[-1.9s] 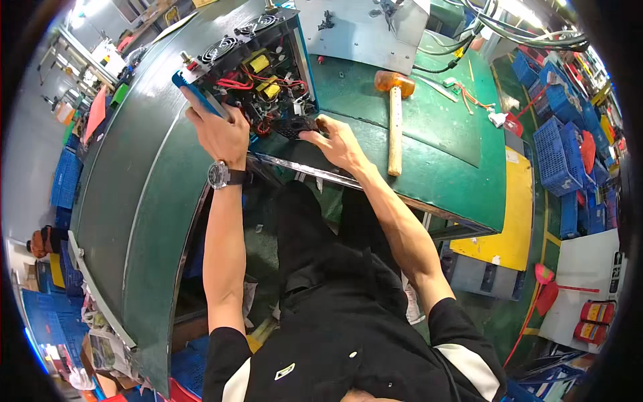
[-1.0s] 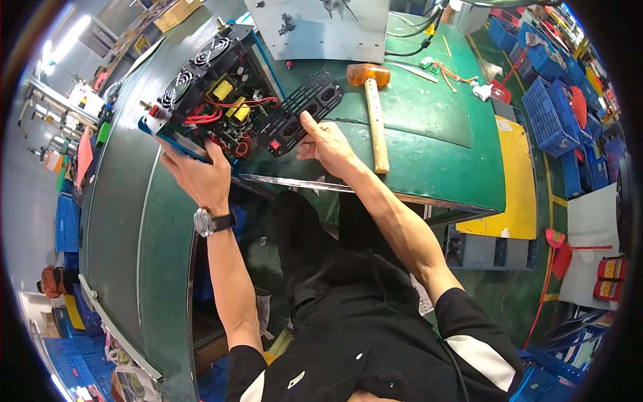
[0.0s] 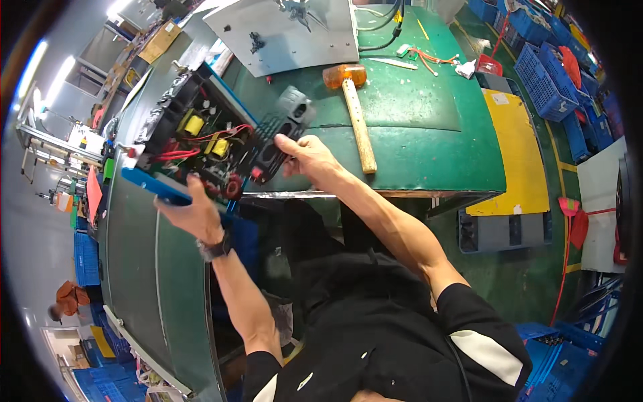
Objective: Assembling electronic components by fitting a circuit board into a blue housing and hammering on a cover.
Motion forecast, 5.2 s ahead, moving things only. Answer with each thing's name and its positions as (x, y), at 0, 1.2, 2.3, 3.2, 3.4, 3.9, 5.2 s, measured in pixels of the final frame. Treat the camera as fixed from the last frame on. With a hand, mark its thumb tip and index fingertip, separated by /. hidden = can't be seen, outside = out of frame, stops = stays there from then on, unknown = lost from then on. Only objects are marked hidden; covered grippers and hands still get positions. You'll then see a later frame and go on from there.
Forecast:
blue housing with circuit board: (196, 139) (326, 277) (321, 262) stops
black socket cover panel: (278, 136) (363, 243) (374, 229) (361, 233) (363, 234) (365, 234) (370, 235)
orange mallet with wooden handle: (355, 109) (355, 109) (355, 109) (355, 109) (354, 109) (391, 124) (396, 190)
left hand: (190, 172)/(159, 186) (303, 280)/(307, 273) (371, 235)/(369, 228) (368, 226)/(368, 219) (367, 229)/(368, 222) (372, 223)/(374, 217) (373, 216)/(375, 221)
right hand: (281, 134)/(281, 158) (368, 242)/(385, 260) (377, 240)/(391, 258) (358, 141)/(371, 125) (339, 124)/(363, 109) (403, 144)/(404, 126) (423, 207)/(410, 174)

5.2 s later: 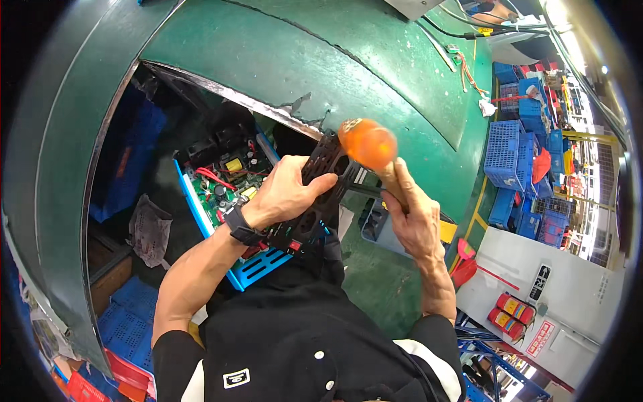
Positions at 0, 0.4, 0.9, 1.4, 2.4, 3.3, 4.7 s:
black socket cover panel: (316, 196) (317, 197) (317, 196) (318, 196) (313, 195) (296, 203) (320, 209)
orange mallet with wooden handle: (384, 169) (393, 170) (386, 168) (416, 173) (387, 164) (437, 126) (437, 140)
left hand: (333, 178)/(328, 182) (333, 177)/(328, 183) (333, 178)/(324, 185) (337, 178)/(331, 185) (330, 178)/(322, 180) (313, 199)/(312, 186) (286, 187)/(303, 182)
right hand: (387, 196)/(398, 159) (395, 197)/(407, 159) (389, 193)/(399, 159) (400, 196)/(422, 161) (390, 196)/(399, 157) (429, 139)/(443, 128) (360, 173)/(357, 186)

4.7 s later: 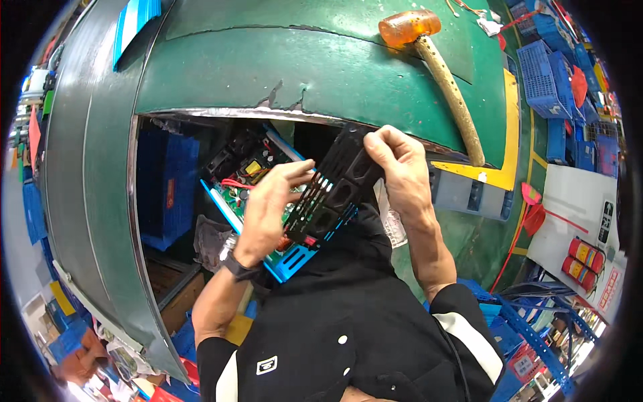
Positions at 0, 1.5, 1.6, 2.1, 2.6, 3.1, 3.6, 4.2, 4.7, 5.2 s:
blue housing with circuit board: (266, 199) (266, 199) (266, 199) (266, 199) (266, 199) (292, 177) (298, 177) (305, 169) (299, 182) (299, 182)
black socket cover panel: (334, 188) (345, 235) (343, 236) (329, 236) (330, 230) (318, 222) (313, 226) (358, 190) (355, 184) (340, 193)
left hand: (285, 176)/(310, 166) (335, 230)/(330, 197) (338, 232)/(331, 198) (342, 241)/(336, 192) (340, 214)/(343, 180) (330, 216)/(337, 177) (324, 211)/(327, 166) (367, 174)/(363, 138) (358, 166)/(354, 133) (343, 195)/(334, 144)
right hand: (365, 140)/(367, 154) (363, 280)/(355, 266) (360, 282)/(352, 269) (318, 294)/(330, 297) (364, 250)/(355, 262) (373, 195)/(374, 183) (363, 186)/(371, 181) (385, 152)/(379, 137) (403, 155)/(407, 153) (358, 159)/(354, 156)

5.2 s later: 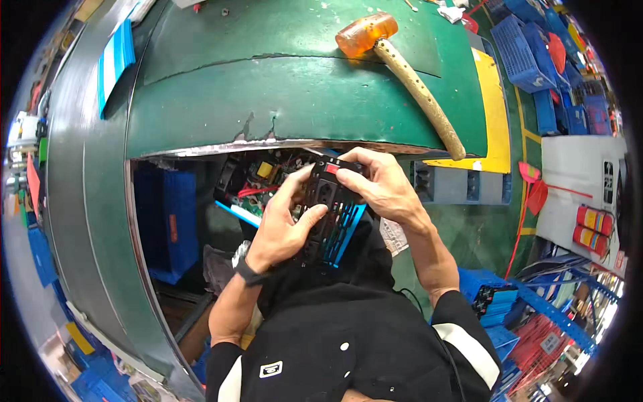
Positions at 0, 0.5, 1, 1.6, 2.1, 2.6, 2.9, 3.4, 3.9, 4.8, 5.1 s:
black socket cover panel: (327, 209) (298, 192) (296, 194) (297, 192) (298, 193) (301, 195) (300, 196) (308, 193) (312, 191) (312, 191) (333, 193)
left hand: (329, 211)/(313, 164) (300, 204)/(285, 156) (306, 208)/(293, 160) (306, 208)/(294, 160) (303, 207)/(295, 158) (317, 181)/(297, 152) (317, 181)/(295, 152) (332, 194)/(306, 155) (336, 196)/(312, 158) (341, 197)/(314, 159) (357, 207)/(323, 156)
right hand: (337, 174)/(335, 171) (327, 175)/(324, 164) (310, 178)/(303, 168) (313, 173)/(305, 175) (313, 173)/(312, 179) (311, 172)/(303, 172) (316, 169)/(303, 172) (317, 178)/(306, 177) (319, 177)/(314, 181) (315, 174)/(304, 175) (342, 173)/(327, 159)

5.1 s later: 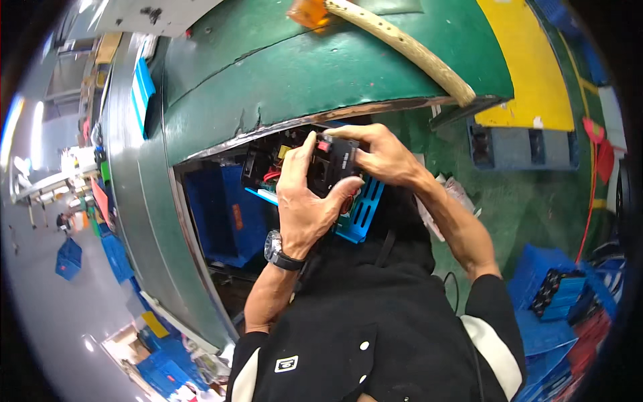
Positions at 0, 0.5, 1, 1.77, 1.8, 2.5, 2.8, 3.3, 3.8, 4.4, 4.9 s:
black socket cover panel: (334, 169) (382, 182) (388, 174) (386, 174) (386, 175) (385, 176) (384, 174) (360, 176) (346, 192) (351, 198) (347, 197)
left hand: (359, 181)/(313, 134) (340, 154)/(344, 129) (362, 152)/(366, 144) (361, 145)/(369, 139) (360, 145)/(370, 140) (360, 139)/(364, 141) (358, 137)/(364, 135) (335, 169)/(345, 148) (330, 174)/(333, 153) (333, 167)/(339, 150) (323, 171)/(318, 153)
right hand: (342, 147)/(325, 135) (380, 130)/(364, 133) (385, 146)/(393, 119) (378, 171)/(387, 136) (379, 170)/(387, 138) (381, 164)/(384, 139) (374, 166)/(383, 135) (347, 188)/(379, 127) (352, 168)/(349, 131) (346, 160)/(335, 142) (334, 153)/(329, 139)

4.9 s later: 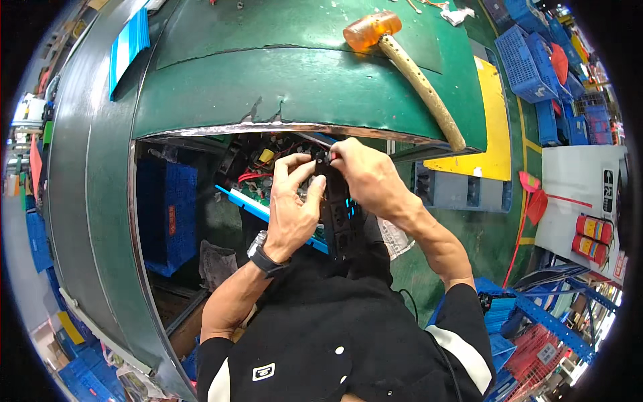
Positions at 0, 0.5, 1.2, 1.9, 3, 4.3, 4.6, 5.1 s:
black socket cover panel: (340, 209) (338, 180) (343, 177) (328, 202) (301, 211) (307, 196) (309, 184) (307, 181)
left hand: (321, 181)/(317, 163) (341, 187)/(322, 158) (356, 194)/(318, 153) (319, 184)/(329, 155) (320, 193)/(305, 143) (309, 198)/(307, 152) (311, 193)/(305, 157) (322, 181)/(321, 164)
right hand: (334, 166)/(335, 152) (333, 151)/(336, 141) (332, 149)/(336, 140) (336, 150)/(336, 142) (322, 154)/(325, 146) (327, 172)/(332, 162) (323, 178)/(326, 167) (325, 181)/(318, 160)

